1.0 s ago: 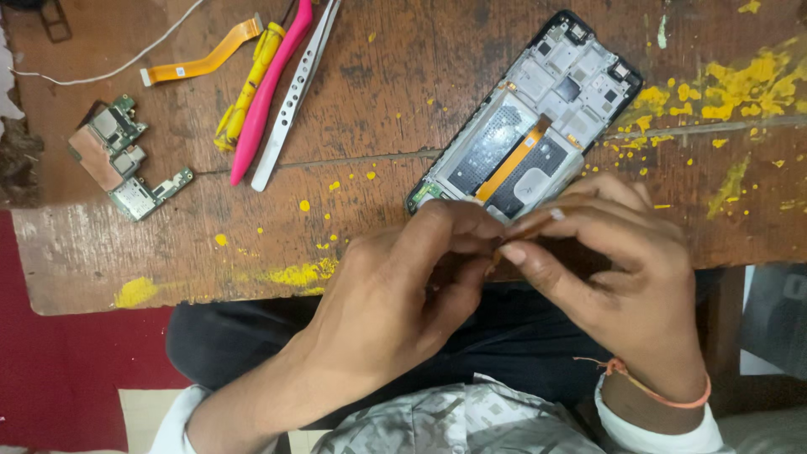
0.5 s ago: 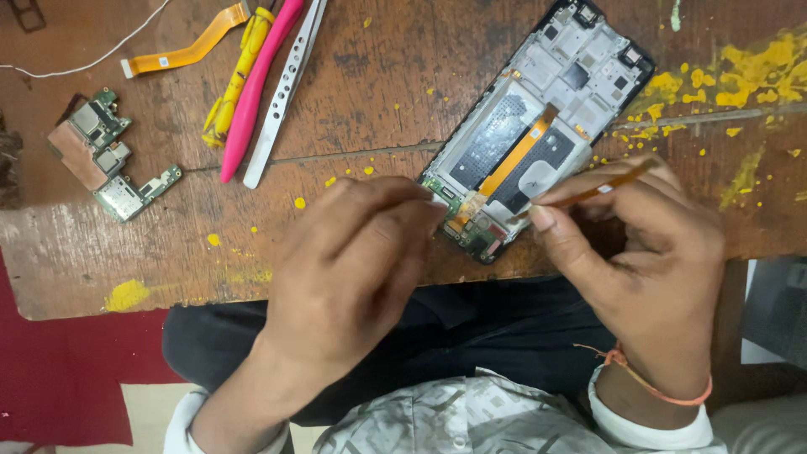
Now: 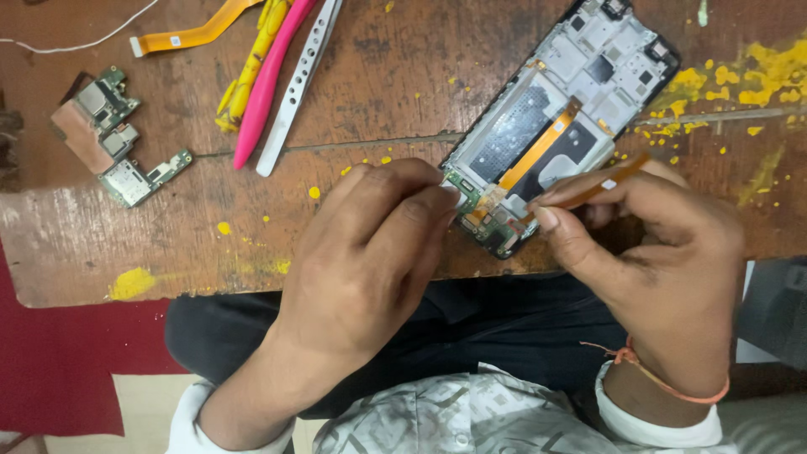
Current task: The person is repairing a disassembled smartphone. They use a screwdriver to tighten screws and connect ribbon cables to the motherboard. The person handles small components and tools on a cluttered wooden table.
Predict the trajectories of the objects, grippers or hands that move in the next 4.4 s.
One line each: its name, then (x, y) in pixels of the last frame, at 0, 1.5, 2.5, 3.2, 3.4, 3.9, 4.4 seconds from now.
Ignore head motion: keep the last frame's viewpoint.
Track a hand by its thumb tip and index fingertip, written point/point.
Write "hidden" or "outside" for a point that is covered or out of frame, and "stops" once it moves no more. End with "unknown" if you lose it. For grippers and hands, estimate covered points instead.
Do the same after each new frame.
straight orange ribbon cable: (595, 189) (595, 189) (542, 126) (533, 126) (533, 125) (531, 118) (525, 121)
left hand: (445, 224)/(452, 187) (438, 239)/(442, 195) (428, 241)/(449, 176) (434, 242)/(453, 169) (438, 240)/(455, 166) (452, 240)/(447, 165) (450, 244)/(447, 187)
right hand: (543, 212)/(554, 192) (547, 206)/(568, 183) (497, 164)/(522, 138) (496, 165)/(524, 157) (496, 163)/(519, 154) (496, 165)/(525, 151) (499, 151)/(523, 118)

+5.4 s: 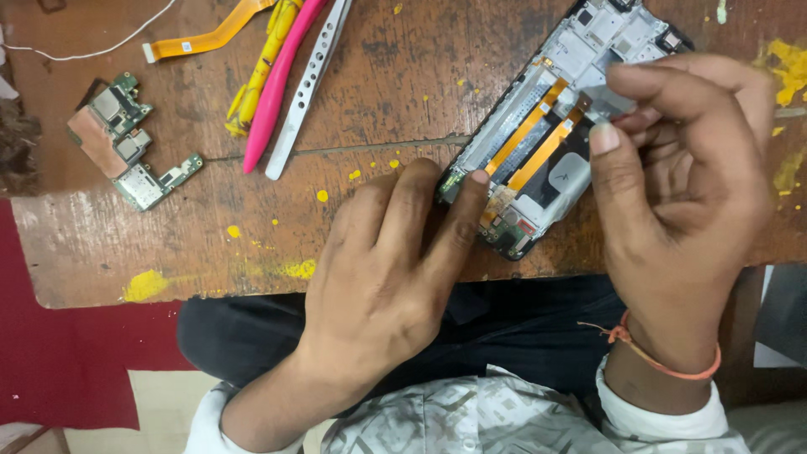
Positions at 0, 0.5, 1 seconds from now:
left hand: (443, 250)/(471, 171) (447, 248)/(463, 176) (450, 254)/(456, 180)
right hand: (596, 141)/(617, 100) (527, 166)/(534, 124) (503, 192)/(507, 156)

